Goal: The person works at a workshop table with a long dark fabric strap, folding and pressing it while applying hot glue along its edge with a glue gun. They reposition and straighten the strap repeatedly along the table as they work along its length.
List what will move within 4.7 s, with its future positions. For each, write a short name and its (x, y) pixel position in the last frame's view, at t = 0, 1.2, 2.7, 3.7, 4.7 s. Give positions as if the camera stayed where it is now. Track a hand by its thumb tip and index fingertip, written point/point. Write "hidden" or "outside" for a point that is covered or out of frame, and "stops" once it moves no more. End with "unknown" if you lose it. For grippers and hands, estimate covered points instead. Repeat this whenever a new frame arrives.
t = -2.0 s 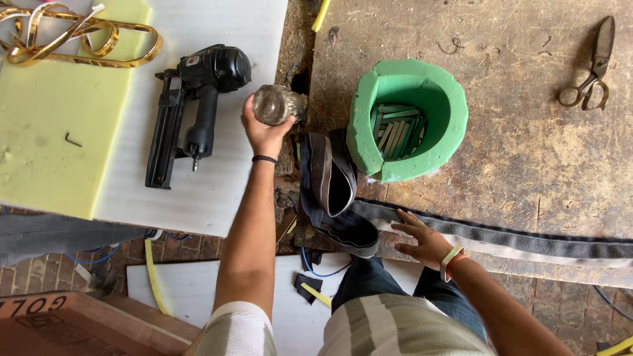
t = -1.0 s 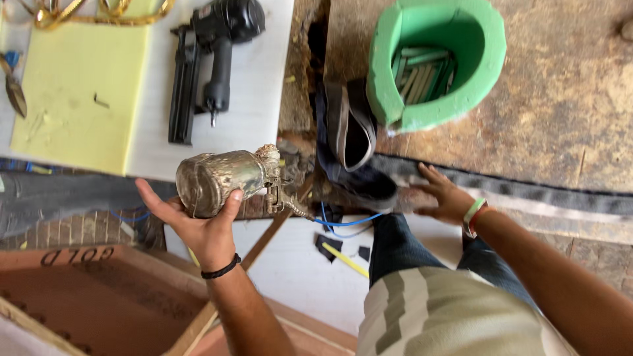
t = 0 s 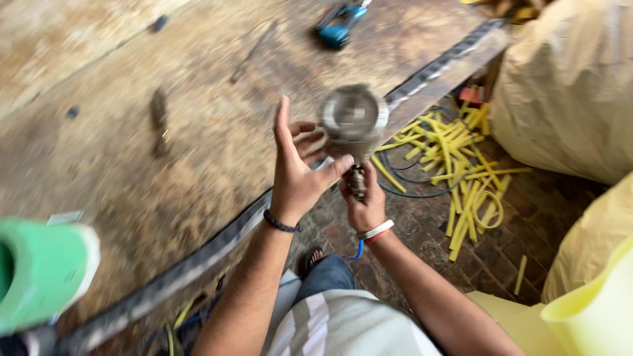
metal glue spray gun with cup: (353, 133) (389, 22) (496, 46) (494, 45) (443, 52)
dark blue spray gun air hose: (356, 254) (386, 191) (437, 219) (456, 217) (478, 201)
left hand: (345, 162)/(284, 106) (379, 221)/(375, 241) (423, 150)/(418, 127) (422, 148)/(418, 128) (384, 165)/(368, 144)
right hand: (344, 187)/(359, 161) (387, 43)/(386, 24) (473, 86)/(477, 84) (480, 87)/(484, 81) (450, 96)/(449, 92)

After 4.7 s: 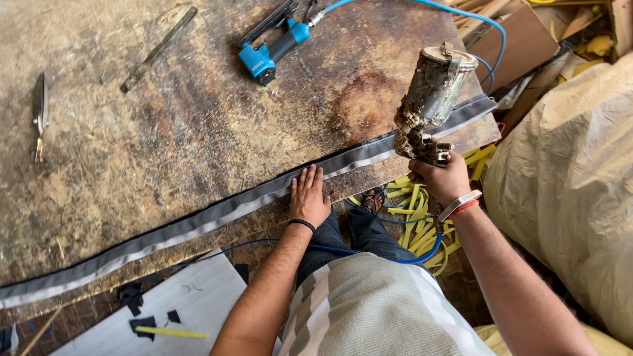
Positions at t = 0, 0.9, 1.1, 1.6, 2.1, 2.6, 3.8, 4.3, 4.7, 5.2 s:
metal glue spray gun with cup: (430, 102) (340, 109) (338, 111) (319, 116) (313, 120) (285, 126) (224, 135) (202, 147) (199, 147) (167, 158)
dark blue spray gun air hose: (415, 260) (397, 254) (396, 255) (378, 260) (380, 259) (365, 254) (338, 225) (303, 243) (285, 254) (264, 249)
left hand: (327, 197)/(318, 167) (298, 210)/(282, 183) (296, 209)/(277, 184) (279, 214)/(259, 191) (270, 218)/(247, 195) (263, 222)/(243, 199) (251, 238)/(225, 229) (211, 230)/(185, 221) (206, 232)/(179, 218) (198, 241)/(173, 233)
right hand: (412, 163)/(416, 154) (353, 168)/(353, 162) (352, 171)/(352, 154) (330, 175)/(331, 162) (327, 179)/(329, 162) (307, 182)/(308, 163) (263, 180)/(253, 157) (239, 191)/(234, 171) (233, 198)/(229, 177) (205, 204)/(204, 185)

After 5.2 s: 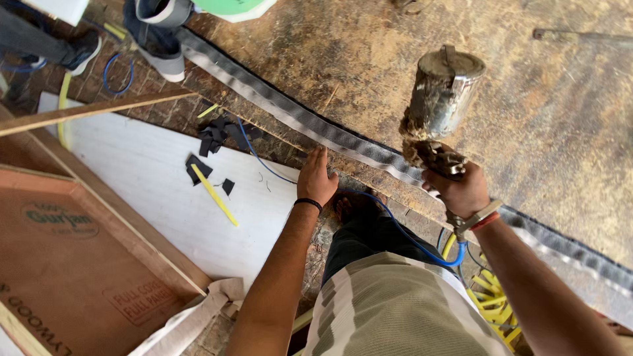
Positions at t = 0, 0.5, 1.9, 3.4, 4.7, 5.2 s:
metal glue spray gun with cup: (439, 109) (400, 85) (289, 22) outside outside outside
dark blue spray gun air hose: (435, 258) (440, 236) (340, 195) (175, 127) (223, 136) (230, 138)
left hand: (334, 172)/(323, 145) (322, 173)/(306, 150) (272, 157)/(260, 136) (197, 95)/(204, 102) (193, 132)/(199, 130) (178, 89)/(186, 86)
right hand: (424, 173)/(430, 155) (398, 151)/(401, 126) (322, 104)/(330, 75) outside outside outside

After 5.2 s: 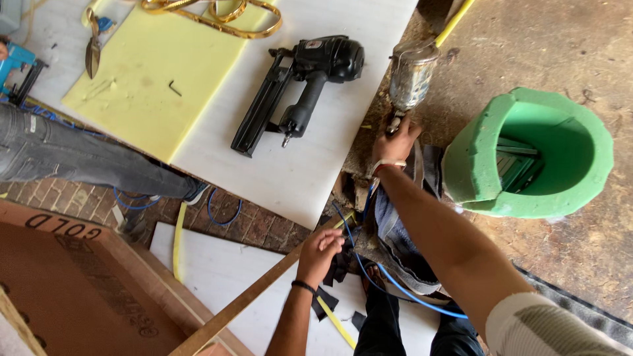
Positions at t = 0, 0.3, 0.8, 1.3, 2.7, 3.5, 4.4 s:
metal glue spray gun with cup: (409, 81) (401, 80) (395, 86) (395, 86) hidden hidden hidden
long dark grey fabric strap: (574, 307) (574, 307) (574, 307) (574, 307) (574, 307) outside outside
dark blue spray gun air hose: (410, 295) (444, 297) (435, 310) (435, 310) hidden hidden hidden
left hand: (339, 239)/(341, 232) (341, 249)/(341, 242) (394, 240)/(396, 232) (517, 284)/(523, 277) outside outside outside
right hand: (383, 126)/(411, 110) (379, 123)/(409, 106) (439, 247)/(440, 238) outside outside outside outside

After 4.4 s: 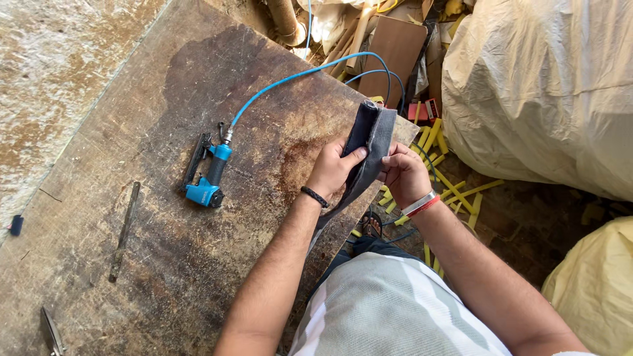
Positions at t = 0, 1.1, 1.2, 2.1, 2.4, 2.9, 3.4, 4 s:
long dark grey fabric strap: (361, 168) (366, 180) (367, 185) (338, 203) (335, 214) (339, 208) (325, 207) (316, 219)
left hand: (364, 150)/(365, 147) (381, 172)/(373, 168) (382, 178)/(373, 173) (350, 192)/(346, 185) (346, 198)/(343, 198) (344, 225)/(339, 216) (329, 225)/(325, 219) (323, 229)/(320, 227)
right hand: (388, 158)/(386, 153) (399, 114)/(397, 114) (401, 110)/(399, 108) (346, 174)/(342, 173) (346, 161)/(345, 160) (352, 140)/(355, 140) (342, 145)/(337, 153) (323, 182)/(323, 181)

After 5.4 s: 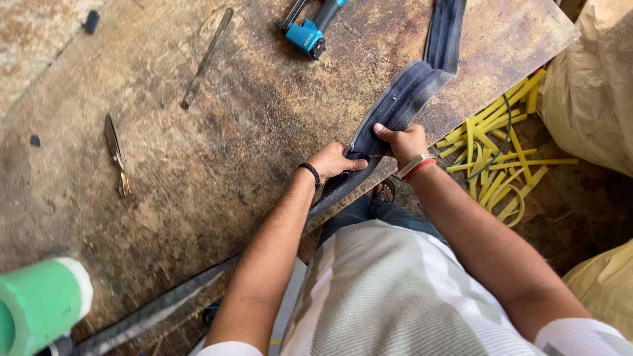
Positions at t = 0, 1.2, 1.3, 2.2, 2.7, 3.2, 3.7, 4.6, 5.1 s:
long dark grey fabric strap: (366, 146) (334, 172) (336, 170) (326, 172) (324, 174) (330, 179) (318, 170) (326, 178) (315, 171)
left hand: (367, 165)/(360, 162) (343, 183)/(341, 176) (341, 183)/(341, 176) (319, 198)/(313, 188) (321, 196)/(320, 188) (317, 213)/(316, 203) (318, 186)/(315, 181) (317, 212)/(317, 199) (308, 202)/(307, 194)
right hand: (376, 126)/(377, 128) (347, 166)/(346, 164) (354, 157)/(354, 157) (374, 127)/(364, 128) (340, 150)/(341, 154) (369, 119)/(369, 123) (318, 168)/(319, 172) (365, 115)/(365, 117) (313, 165)/(317, 163)

